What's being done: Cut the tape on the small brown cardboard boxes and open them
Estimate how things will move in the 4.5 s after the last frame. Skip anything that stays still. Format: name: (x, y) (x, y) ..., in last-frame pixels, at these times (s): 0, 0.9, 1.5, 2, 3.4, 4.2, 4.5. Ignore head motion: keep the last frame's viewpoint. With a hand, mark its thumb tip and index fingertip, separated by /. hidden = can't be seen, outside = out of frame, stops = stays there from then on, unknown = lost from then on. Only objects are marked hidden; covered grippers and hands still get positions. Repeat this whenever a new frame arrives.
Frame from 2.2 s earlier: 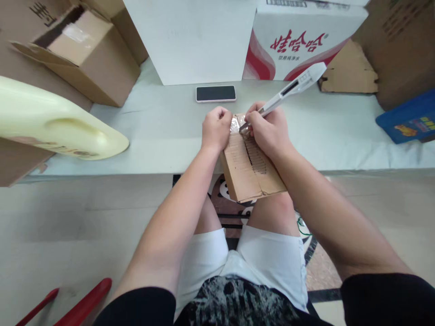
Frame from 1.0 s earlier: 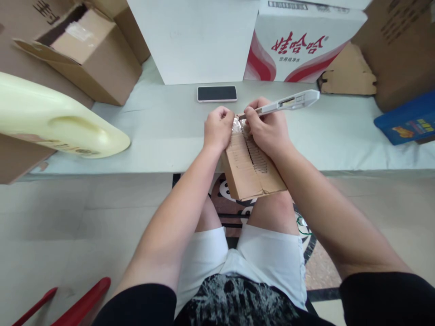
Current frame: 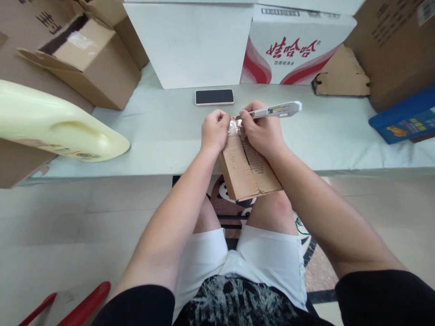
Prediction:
white utility knife: (272, 111) (272, 107) (272, 109) (272, 112) (279, 104) (289, 99) (289, 98)
right hand: (240, 111)/(244, 119) (239, 114)/(245, 122) (241, 114)/(246, 121) (241, 115)/(245, 122) (245, 117)/(249, 123) (249, 114)/(255, 122) (246, 110)/(254, 123)

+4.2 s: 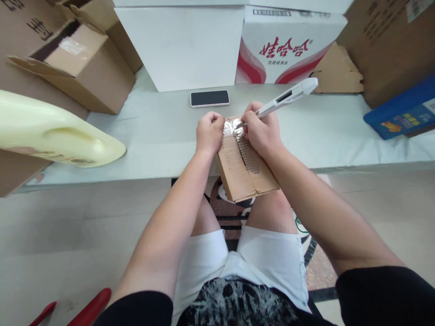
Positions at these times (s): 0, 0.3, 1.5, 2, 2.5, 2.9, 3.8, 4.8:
white utility knife: (281, 100) (281, 99) (274, 100) (272, 100) (271, 100) (272, 99) (275, 100) (283, 103)
right hand: (243, 115)/(249, 123) (240, 111)/(248, 124) (236, 108)/(242, 123) (235, 111)/(241, 124) (237, 115)/(243, 125) (236, 113)/(241, 124) (242, 101)/(250, 119) (244, 98)/(248, 119)

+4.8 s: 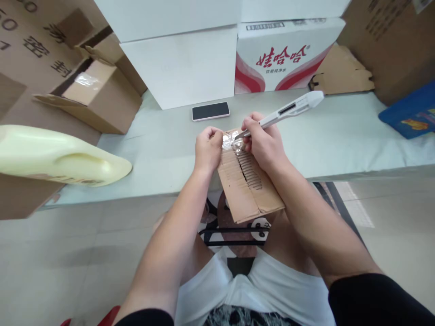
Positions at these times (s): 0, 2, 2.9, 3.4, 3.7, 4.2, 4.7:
small brown cardboard box: (248, 180) (217, 156) (223, 155) (226, 155) (224, 157) (230, 160) (242, 167)
white utility knife: (283, 113) (287, 144) (285, 153) (294, 142) (279, 147) (262, 163) (275, 152)
left hand: (219, 134)/(224, 137) (180, 132)/(169, 136) (189, 129)/(174, 133) (191, 128)/(179, 135) unknown
right hand: (240, 111)/(247, 131) (255, 132)/(259, 143) (258, 137)/(260, 140) (263, 131)/(267, 138) (251, 143)/(258, 145) (245, 155)/(250, 152) (252, 141)/(258, 141)

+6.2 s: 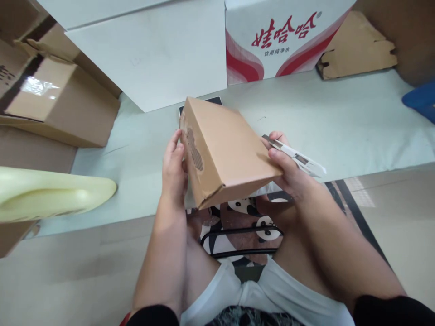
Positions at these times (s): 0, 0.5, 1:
white utility knife: (296, 157) (288, 158) (284, 152)
left hand: (183, 145)/(181, 131) (207, 156)/(192, 128) (193, 147)/(182, 129)
right hand: (266, 149)/(272, 141) (255, 153)/(266, 141) (254, 149)/(269, 141)

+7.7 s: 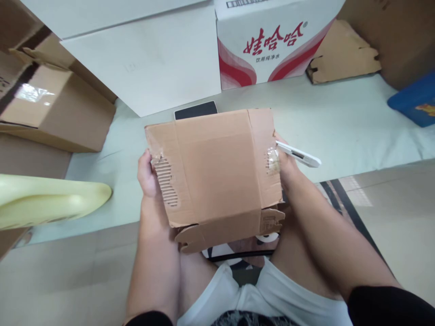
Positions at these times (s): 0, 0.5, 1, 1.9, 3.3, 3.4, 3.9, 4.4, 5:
small brown cardboard box: (217, 177) (217, 177) (219, 176) (218, 173) (224, 173) (220, 173) (219, 168) (212, 159) (221, 171)
white utility knife: (298, 154) (298, 155) (297, 153) (297, 152) (299, 150) (296, 150) (300, 148) (288, 157) (295, 149)
right hand: (257, 139)/(257, 143) (258, 137)/(255, 140) (259, 138)/(258, 142) (259, 138)/(259, 143) (263, 136)/(260, 142) (262, 137)/(260, 143) (266, 134)/(253, 142) (249, 149)/(251, 142) (262, 136)/(264, 141)

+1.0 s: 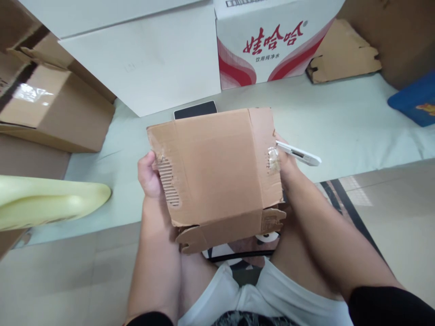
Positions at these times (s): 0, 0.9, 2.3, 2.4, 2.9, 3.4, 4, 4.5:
small brown cardboard box: (219, 176) (218, 173) (224, 174) (220, 174) (219, 168) (212, 159) (221, 171) (214, 153)
white utility knife: (298, 153) (298, 152) (300, 150) (297, 150) (300, 148) (289, 157) (296, 149) (287, 151)
right hand: (259, 138)/(258, 142) (259, 138)/(259, 143) (263, 136)/(260, 141) (263, 137)/(260, 143) (267, 134)/(253, 142) (249, 149)/(251, 142) (262, 136)/(264, 141) (253, 144)/(258, 144)

